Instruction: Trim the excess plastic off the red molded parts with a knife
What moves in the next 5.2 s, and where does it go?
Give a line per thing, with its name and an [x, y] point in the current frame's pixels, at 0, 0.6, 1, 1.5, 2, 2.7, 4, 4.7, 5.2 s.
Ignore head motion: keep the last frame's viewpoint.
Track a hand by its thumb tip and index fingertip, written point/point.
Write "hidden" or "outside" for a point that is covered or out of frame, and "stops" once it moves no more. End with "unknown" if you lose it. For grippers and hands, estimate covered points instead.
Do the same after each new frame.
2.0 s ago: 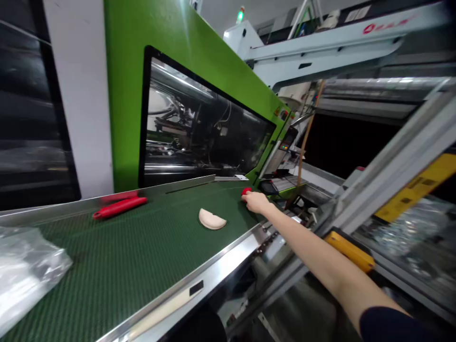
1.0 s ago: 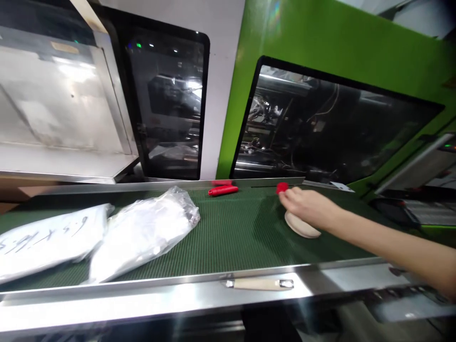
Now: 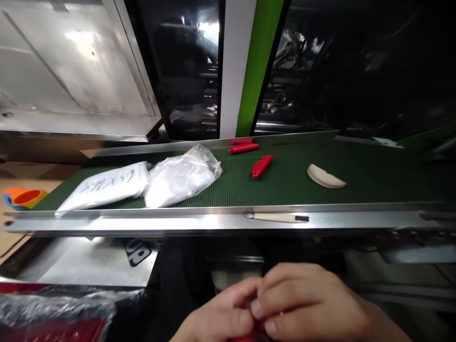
red molded plastic part: [249, 332] [230, 317] [234, 324] [235, 332] [235, 333] [233, 335] [207, 295] [228, 333] [230, 328]
trimming knife with cream handle: [276, 218] [268, 230] [256, 263] [247, 270] [245, 276] [244, 277] [256, 325] [262, 274] [262, 269]
left hand: [244, 305]/[273, 298] [234, 276]/[235, 271] [226, 284]/[241, 280] [225, 292]/[239, 285] [225, 293]/[239, 289] [223, 292]/[239, 290] [199, 261]/[209, 253] [243, 300]/[235, 287] [245, 298]/[239, 287]
right hand: [279, 335]/[261, 325] [272, 235]/[261, 226] [263, 270]/[248, 252] [264, 281]/[244, 268] [264, 286]/[244, 275] [262, 290]/[244, 277] [263, 335]/[239, 333] [267, 290]/[246, 278] [269, 287]/[249, 274]

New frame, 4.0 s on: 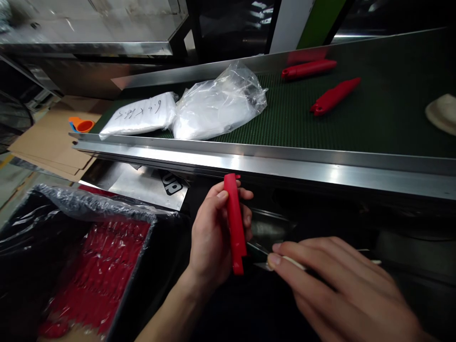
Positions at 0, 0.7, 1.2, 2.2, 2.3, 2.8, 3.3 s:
red molded plastic part: [235, 223] [255, 262] [256, 259] [254, 268] [256, 270] stops
trimming knife with cream handle: [291, 263] [323, 218] [324, 213] [305, 216] [305, 213] [313, 218] [319, 215]
left hand: [229, 191]/[240, 185] [284, 238]/[270, 224] [287, 238]/[276, 225] [270, 234]/[299, 248] [274, 242]/[304, 248] [264, 227]/[312, 265] [264, 226]/[310, 253]
right hand: [299, 274]/[270, 265] [316, 237]/[292, 218] [317, 234]/[297, 215] [316, 239]/[300, 221] [318, 232]/[302, 215] [315, 237]/[299, 225] [316, 236]/[299, 224]

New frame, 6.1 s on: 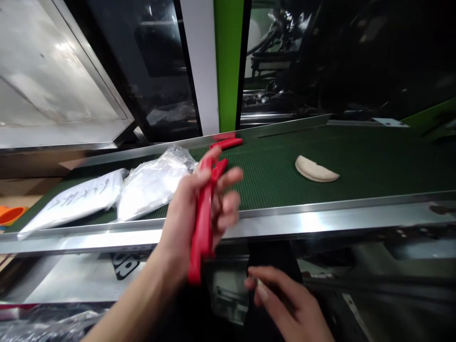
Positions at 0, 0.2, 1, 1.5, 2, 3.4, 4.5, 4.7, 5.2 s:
red molded plastic part: [203, 220] [187, 301] outside outside outside outside outside [182, 332] [176, 335]
trimming knife with cream handle: [256, 283] [259, 268] [207, 288] [204, 294] [206, 295] [208, 300] outside outside [216, 334]
left hand: [216, 171]/[224, 152] [198, 263]/[216, 286] [190, 311]/[200, 308] [182, 320]/[196, 317] [184, 321]/[197, 318] [183, 321]/[195, 328] [175, 292]/[183, 297] [171, 289]/[177, 295] [179, 292]/[177, 292]
right hand: [258, 286]/[249, 277] [255, 254]/[246, 252] [231, 300]/[204, 291] [227, 308]/[200, 297] [229, 311]/[201, 297] [231, 314]/[205, 300] outside outside outside/[209, 341]

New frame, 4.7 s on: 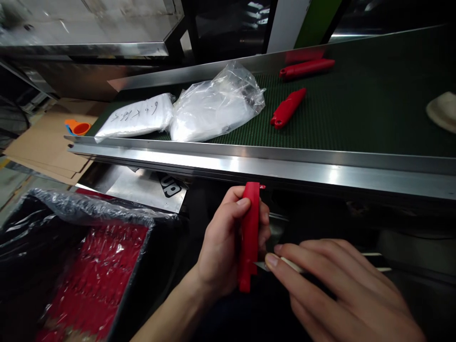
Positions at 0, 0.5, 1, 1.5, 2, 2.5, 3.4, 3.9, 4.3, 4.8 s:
red molded plastic part: [249, 237] [241, 236] [260, 248] [268, 262] [266, 265] [268, 274] [254, 290] [290, 317] [242, 229] [232, 221]
trimming knife with cream handle: [291, 264] [298, 246] [310, 215] [336, 186] [318, 222] [324, 203] [324, 219] [368, 189] [285, 262] [267, 269]
left hand: [248, 199]/[254, 206] [259, 203]/[248, 205] [294, 245]/[270, 234] [304, 279]/[275, 257] [283, 248]/[290, 243] [281, 251]/[292, 248] [256, 238]/[298, 266] [291, 275]/[337, 317] [232, 184]/[259, 178] [219, 178]/[242, 166]
right hand: [296, 275]/[268, 263] [322, 261]/[299, 249] [320, 234]/[293, 219] [340, 214]/[331, 194] [325, 239]/[300, 225] [334, 228]/[324, 206] [323, 235]/[298, 232] [356, 209]/[371, 194] [305, 283]/[280, 271] [275, 283]/[250, 272]

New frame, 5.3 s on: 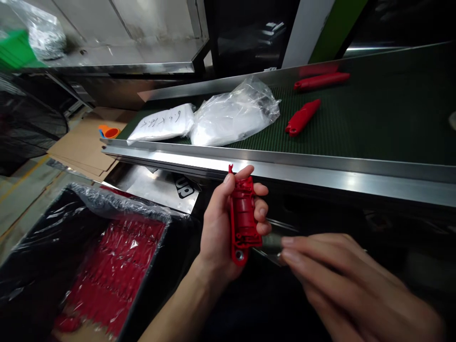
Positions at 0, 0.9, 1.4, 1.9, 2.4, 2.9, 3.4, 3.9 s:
red molded plastic part: [244, 217] [232, 215] [231, 217] [231, 219] [230, 221] [269, 200] [274, 217] [269, 219]
trimming knife with cream handle: [284, 256] [340, 168] [308, 164] stops
small clear plastic bag: hidden hidden hidden [238, 133] [250, 213] [247, 225] [247, 208] [244, 201]
left hand: [232, 177]/[254, 168] [229, 194]/[240, 187] unknown
right hand: [313, 270]/[289, 258] [330, 188]/[312, 170] [231, 126]/[238, 124] [234, 129]/[239, 140] [259, 210]/[255, 209] [305, 197]/[303, 194] [308, 254]/[298, 241] [290, 245]/[288, 243]

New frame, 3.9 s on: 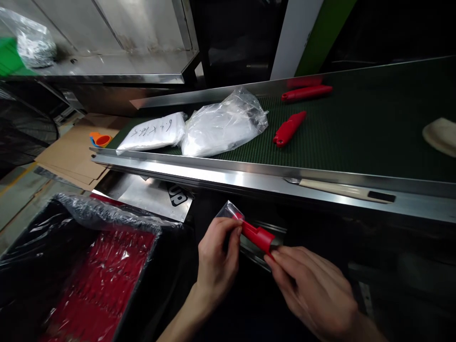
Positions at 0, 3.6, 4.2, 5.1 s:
red molded plastic part: [289, 128] [289, 128] [304, 110] [277, 239]
trimming knife with cream handle: [339, 190] [339, 190] [321, 181] [318, 186]
right hand: [276, 261]/[273, 261] [318, 183]/[302, 175] [331, 197]/[318, 179] [320, 200]/[319, 183]

